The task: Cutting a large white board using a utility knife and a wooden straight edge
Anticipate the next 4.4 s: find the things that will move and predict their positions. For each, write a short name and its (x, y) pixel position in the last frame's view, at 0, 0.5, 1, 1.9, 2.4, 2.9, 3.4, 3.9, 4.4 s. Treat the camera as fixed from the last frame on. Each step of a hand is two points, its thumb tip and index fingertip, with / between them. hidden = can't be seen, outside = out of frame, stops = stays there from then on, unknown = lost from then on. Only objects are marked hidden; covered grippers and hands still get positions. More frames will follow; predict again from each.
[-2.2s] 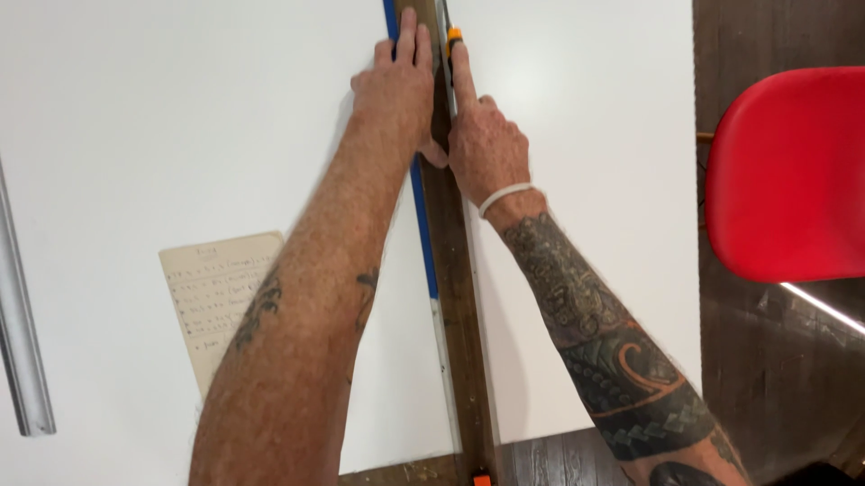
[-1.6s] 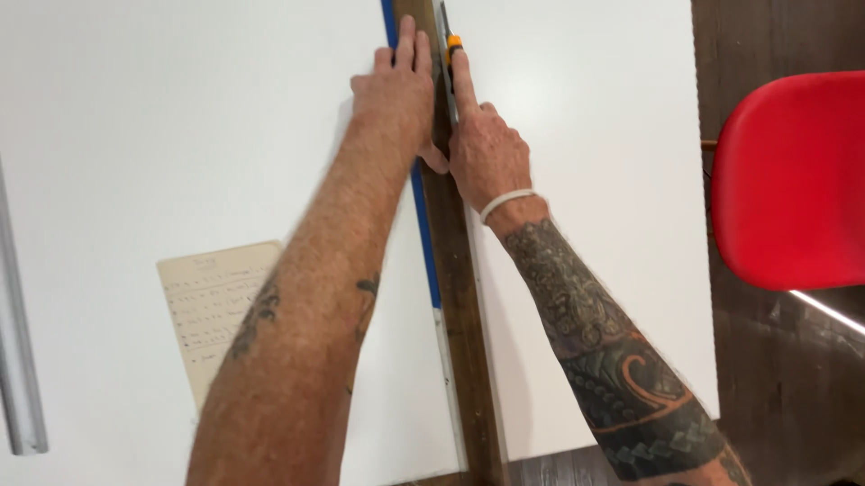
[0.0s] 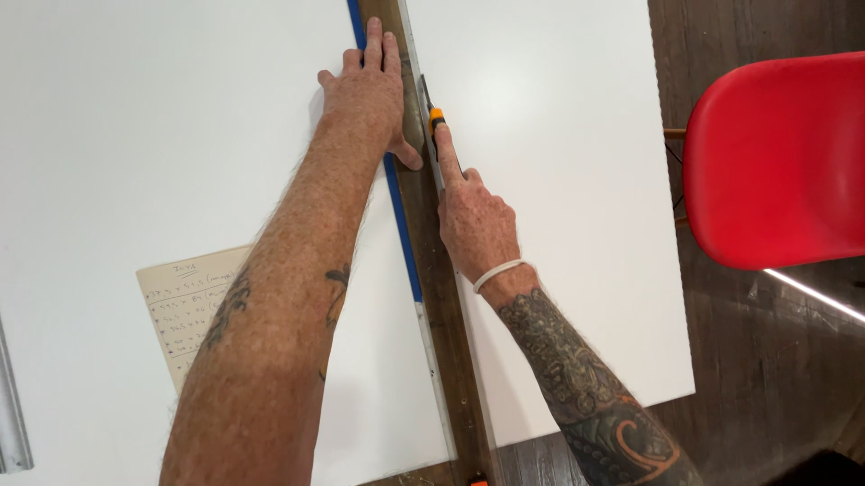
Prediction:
yellow and black utility knife: (438, 124) (445, 159) (446, 190) (454, 225) (458, 248) (464, 263) stops
left hand: (419, 171)/(387, 33) (420, 171)/(387, 34) (413, 174)/(386, 42) (415, 175)/(383, 38) (414, 176)/(383, 38) (416, 174)/(384, 36) (436, 255)/(417, 142) (428, 272)/(420, 164) (418, 269)/(420, 164)
right hand: (448, 197)/(443, 129) (457, 235)/(450, 166) (459, 258)/(449, 188) (464, 289)/(461, 231) (475, 318)/(465, 256) (478, 331)/(469, 270) (478, 336)/(471, 271) (473, 338)/(469, 268) (472, 332)/(468, 269)

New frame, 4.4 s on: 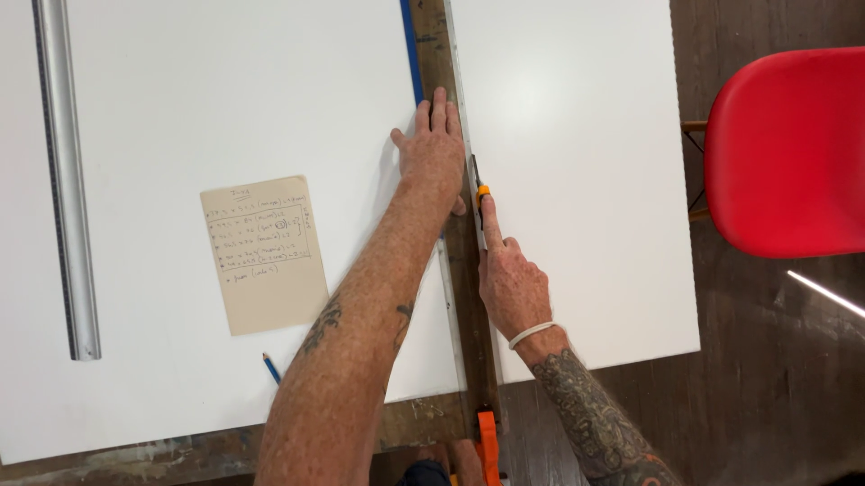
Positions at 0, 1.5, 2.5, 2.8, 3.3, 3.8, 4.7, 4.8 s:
yellow and black utility knife: (484, 197) (494, 248) (500, 295) (500, 309) (504, 332) (506, 354) (513, 396) (514, 401)
left hand: (442, 205)/(450, 109) (462, 220)/(451, 106) stops
right hand: (487, 259)/(487, 200) (502, 311)/(498, 252) (508, 357)/(504, 302) (508, 373)/(505, 316) (511, 395)/(508, 339) (514, 418)/(511, 361) (527, 463)/(519, 403) (531, 470)/(520, 409)

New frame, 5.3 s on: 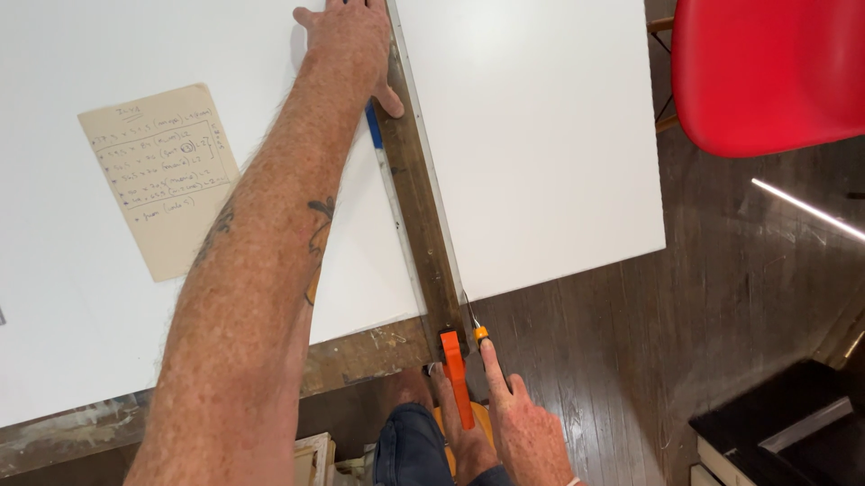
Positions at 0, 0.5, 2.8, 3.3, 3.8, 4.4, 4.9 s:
yellow and black utility knife: (481, 337) (484, 346) (520, 410) (505, 386) (510, 394) (469, 107) outside
left hand: (406, 119)/outside (406, 120)/(363, 34) unknown
right hand: (510, 409)/(489, 347) (518, 425)/(492, 356) (499, 407)/(510, 403) (486, 378)/(487, 375) (492, 399)/(504, 393) (468, 153)/(480, 82) outside

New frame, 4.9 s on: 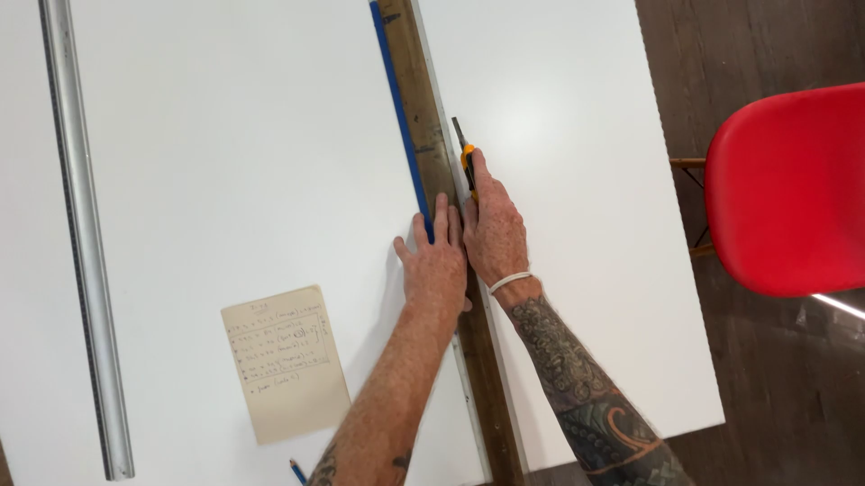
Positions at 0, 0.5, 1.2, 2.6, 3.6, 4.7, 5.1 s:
yellow and black utility knife: (468, 161) (455, 136) (449, 137) (452, 157) (459, 183) (467, 222) (473, 238)
left hand: (458, 312)/(452, 212) (458, 304)/(457, 215) (453, 299)/(454, 214) (448, 292)/(449, 211) (457, 305)/(451, 212) stops
right hand: (472, 204)/(475, 150) (460, 182)/(464, 129) (459, 183)/(455, 126) (457, 204)/(456, 147) (470, 237)/(463, 174) (479, 276)/(473, 215) (482, 290)/(475, 230)

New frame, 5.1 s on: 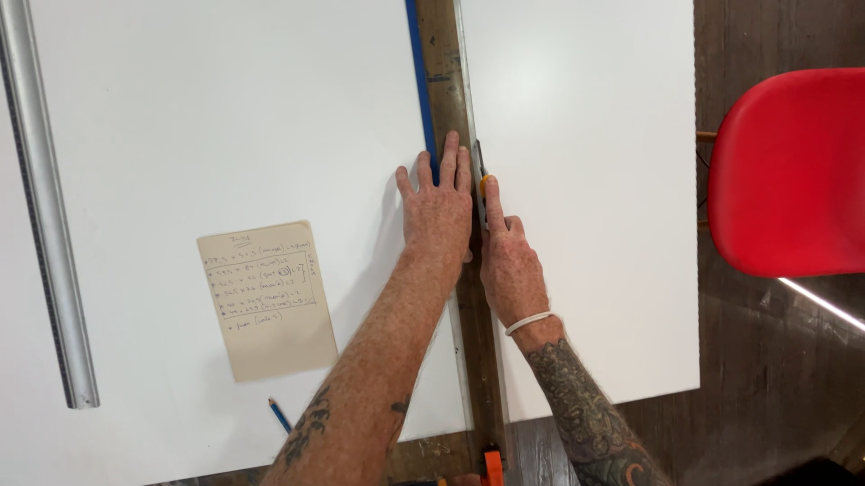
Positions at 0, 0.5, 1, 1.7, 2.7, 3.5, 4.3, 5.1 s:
yellow and black utility knife: (487, 185) (488, 210) (490, 235) (495, 271) (502, 326) (507, 377) (512, 411) (519, 454)
right hand: (489, 242)/(491, 177) (492, 261)/(496, 203) (496, 286)/(498, 231) (507, 328)/(503, 272) (519, 387)/(507, 327) (526, 442)/(513, 378) (530, 474)/(518, 414) outside/(524, 458)

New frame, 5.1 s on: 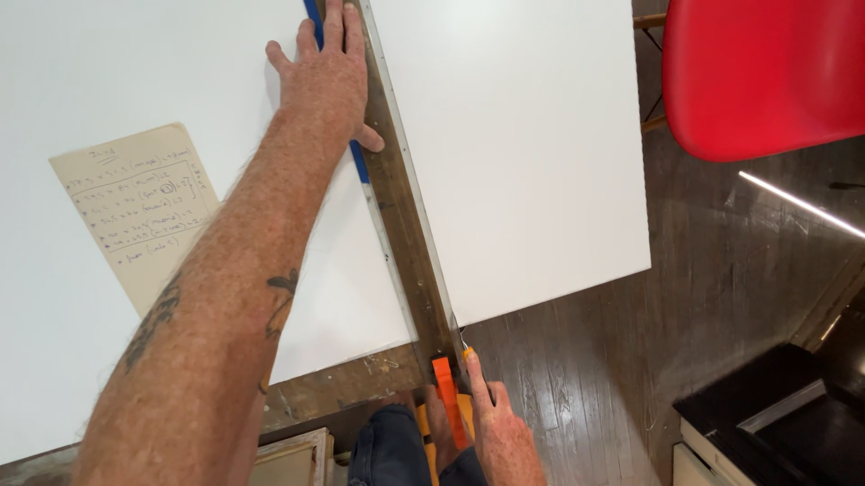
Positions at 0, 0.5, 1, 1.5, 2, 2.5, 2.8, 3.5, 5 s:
yellow and black utility knife: (469, 356) (516, 413) (510, 292) (444, 107) outside outside outside outside outside
left hand: (381, 154)/(347, 7) (380, 139)/outside (377, 154)/outside (377, 154)/(342, 1) (381, 146)/outside (380, 151)/outside outside outside outside
right hand: (492, 415)/(473, 358) (517, 408)/(517, 445) (491, 316)/(500, 322) (405, 148)/(419, 136) outside outside outside outside outside

